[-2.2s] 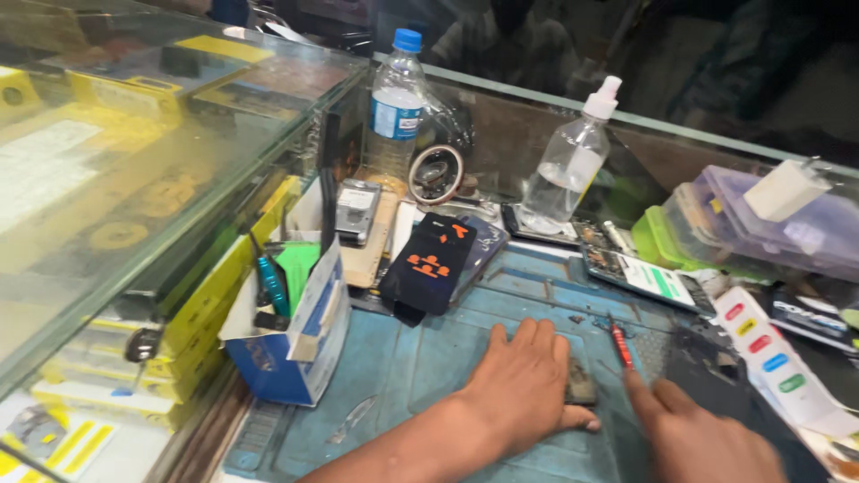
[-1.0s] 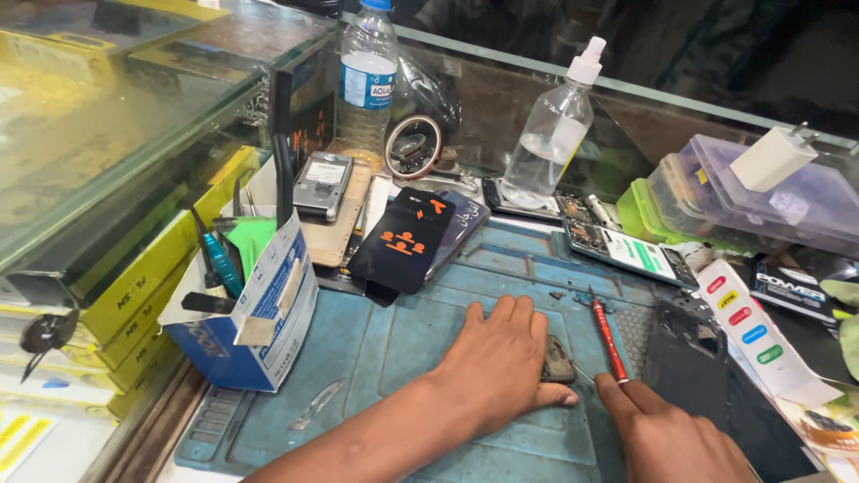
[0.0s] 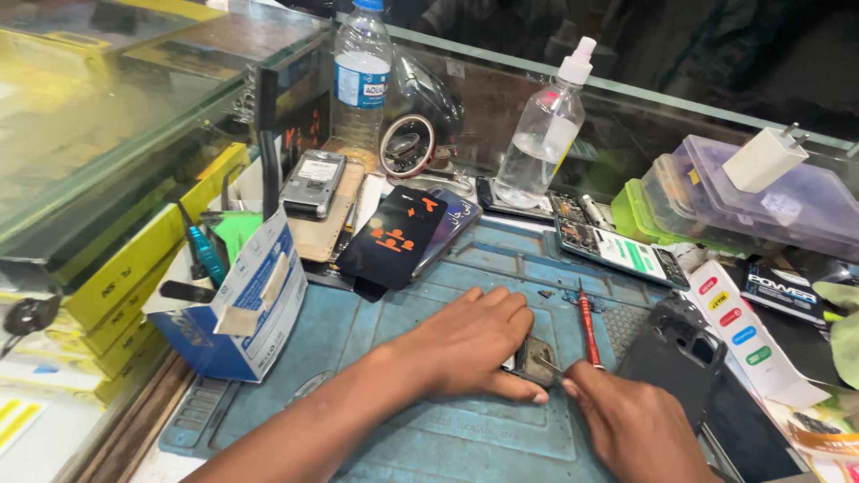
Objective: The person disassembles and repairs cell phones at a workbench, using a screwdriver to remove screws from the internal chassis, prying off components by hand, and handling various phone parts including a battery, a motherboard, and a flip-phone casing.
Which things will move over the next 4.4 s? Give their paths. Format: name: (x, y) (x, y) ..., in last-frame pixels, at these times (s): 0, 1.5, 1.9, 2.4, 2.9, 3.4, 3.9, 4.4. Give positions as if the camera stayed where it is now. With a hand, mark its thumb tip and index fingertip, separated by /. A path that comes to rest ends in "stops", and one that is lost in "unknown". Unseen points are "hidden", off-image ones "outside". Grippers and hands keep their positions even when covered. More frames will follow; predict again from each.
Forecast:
thin metal scraping tool: (554, 369) (560, 358) (561, 370) hidden hidden hidden hidden (582, 365)
left hand: (542, 405)/(511, 333) (542, 407)/(512, 334) (546, 407)/(509, 330) (545, 417)/(512, 332) (541, 417)/(511, 333) (545, 415)/(513, 333) (550, 404)/(512, 338) (558, 412)/(534, 343)
right hand: (565, 392)/(574, 379) (600, 384)/(588, 371) (592, 392)/(580, 367) (581, 381)/(578, 364) (582, 379)/(587, 372) (585, 366)/(581, 357) (602, 368)/(602, 352) (597, 385)/(606, 380)

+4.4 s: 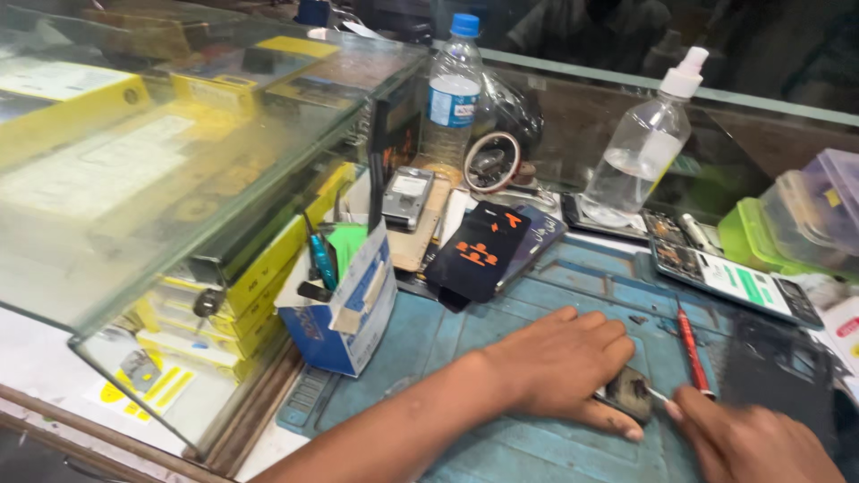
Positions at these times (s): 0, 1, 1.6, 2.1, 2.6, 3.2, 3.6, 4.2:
thin metal scraping tool: (659, 396) (647, 382) (640, 377) (636, 386) stops
left hand: (635, 443)/(608, 366) (622, 441)/(593, 363) stops
right hand: (676, 420)/(687, 415) (654, 401)/(667, 398) (652, 402)/(670, 395) (644, 405)/(666, 400) (645, 406)/(659, 396) (643, 407)/(663, 398) (642, 404)/(664, 397) (652, 402)/(667, 403)

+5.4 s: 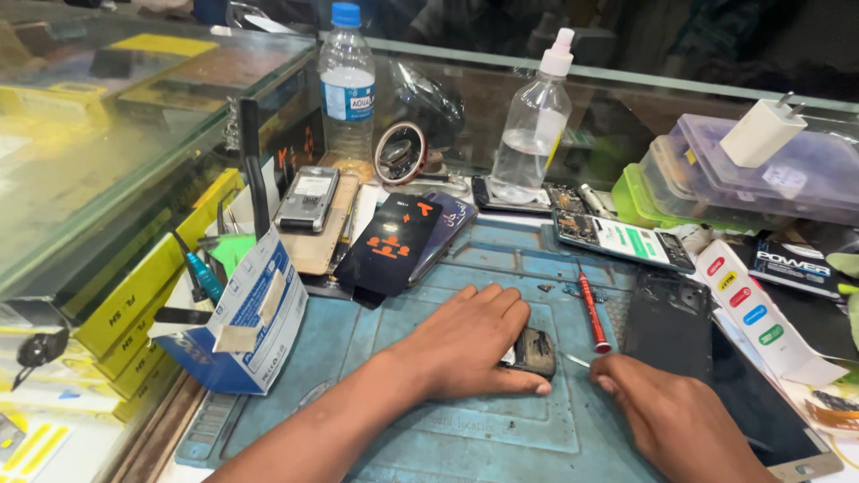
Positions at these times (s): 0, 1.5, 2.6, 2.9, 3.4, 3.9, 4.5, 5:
thin metal scraping tool: (581, 362) (564, 351) (570, 365) (565, 365) (569, 367) (558, 350) (565, 368) (563, 366)
right hand: (603, 388)/(599, 368) (589, 370)/(593, 363) (577, 373)/(611, 401) (576, 374)/(606, 405) (582, 376)/(613, 411) (568, 356)/(594, 389) (574, 377)/(606, 411) (552, 343)/(575, 377)

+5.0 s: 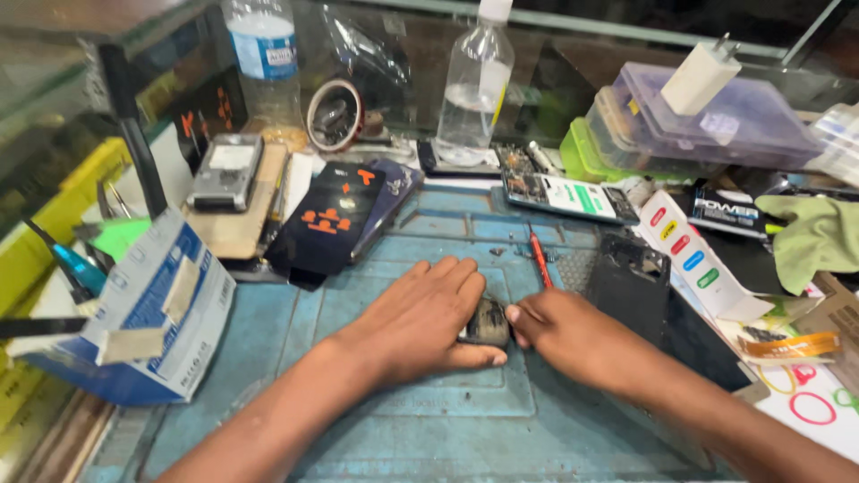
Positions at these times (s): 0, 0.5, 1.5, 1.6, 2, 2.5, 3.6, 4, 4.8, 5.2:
thin metal scraping tool: (518, 330) (516, 328) (526, 328) (522, 319) (518, 331) (522, 324) (513, 317) (510, 310) (509, 319) (509, 324)
black smartphone back frame: (627, 288) (627, 288) (627, 288) (627, 288) (599, 274) (583, 271) stops
left hand: (501, 365)/(468, 303) (496, 361)/(462, 300) (497, 373)/(465, 307) (494, 371)/(467, 306) (494, 373)/(466, 307) (492, 374)/(465, 305) (494, 383)/(460, 304) (493, 383)/(463, 304) (492, 386)/(459, 301) (489, 379)/(457, 296)
right hand: (507, 308)/(531, 340) (522, 338)/(557, 379) (538, 346)/(554, 336) (538, 337)/(549, 330) (527, 345)/(543, 336) (527, 338)/(549, 332) (528, 337)/(542, 328) (525, 321)/(538, 323) (522, 344)/(539, 347) (515, 335)/(535, 337)

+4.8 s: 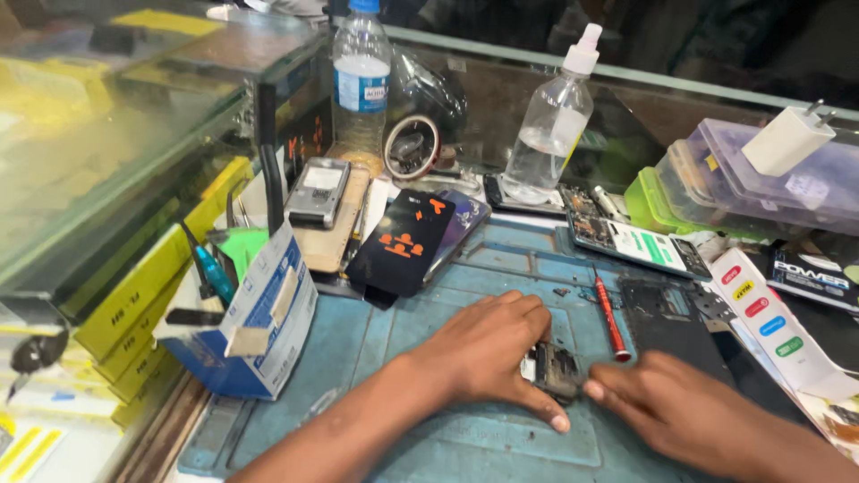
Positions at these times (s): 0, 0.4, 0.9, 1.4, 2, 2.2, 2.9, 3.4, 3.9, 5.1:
thin metal scraping tool: (575, 368) (575, 373) (615, 360) (601, 370) (584, 381) (587, 394) hidden hidden hidden (596, 328)
left hand: (559, 436)/(527, 343) (556, 428)/(524, 338) (568, 430)/(530, 343) (551, 418)/(533, 352) (550, 420)/(533, 350) (550, 422)/(533, 350) (551, 420)/(534, 352) (550, 418)/(530, 351) (553, 420)/(534, 344) (550, 419)/(555, 335)
right hand: (587, 396)/(603, 401) (583, 385)/(601, 390) (635, 394)/(622, 363) (632, 409)/(609, 384) (613, 411)/(597, 386) (625, 416)/(601, 390) (643, 408)/(609, 383) (634, 401)/(608, 378) (613, 382)/(590, 356) (590, 351)/(594, 343)

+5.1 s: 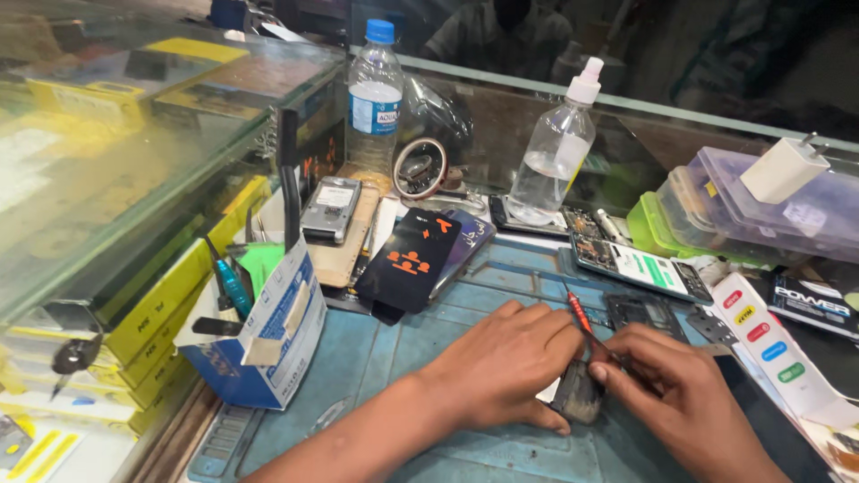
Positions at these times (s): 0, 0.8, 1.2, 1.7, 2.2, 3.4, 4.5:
small black keypad phone: (570, 392) (577, 378) (580, 376) (576, 376) (570, 382) (571, 385) (559, 378)
thin metal scraping tool: (603, 349) (624, 358) (615, 356) (629, 356) (599, 352) (610, 355) hidden
left hand: (558, 436)/(564, 353) (544, 411)/(575, 344) (547, 372)/(565, 352) (553, 417)/(579, 341) (550, 420)/(562, 354) (559, 428)/(573, 340) (564, 422)/(554, 347)
right hand: (597, 371)/(600, 364) (603, 379)/(607, 363) (595, 370)/(607, 361) (593, 381)/(597, 343) (590, 363)/(593, 347) (599, 361)/(606, 340) (630, 369)/(627, 351)

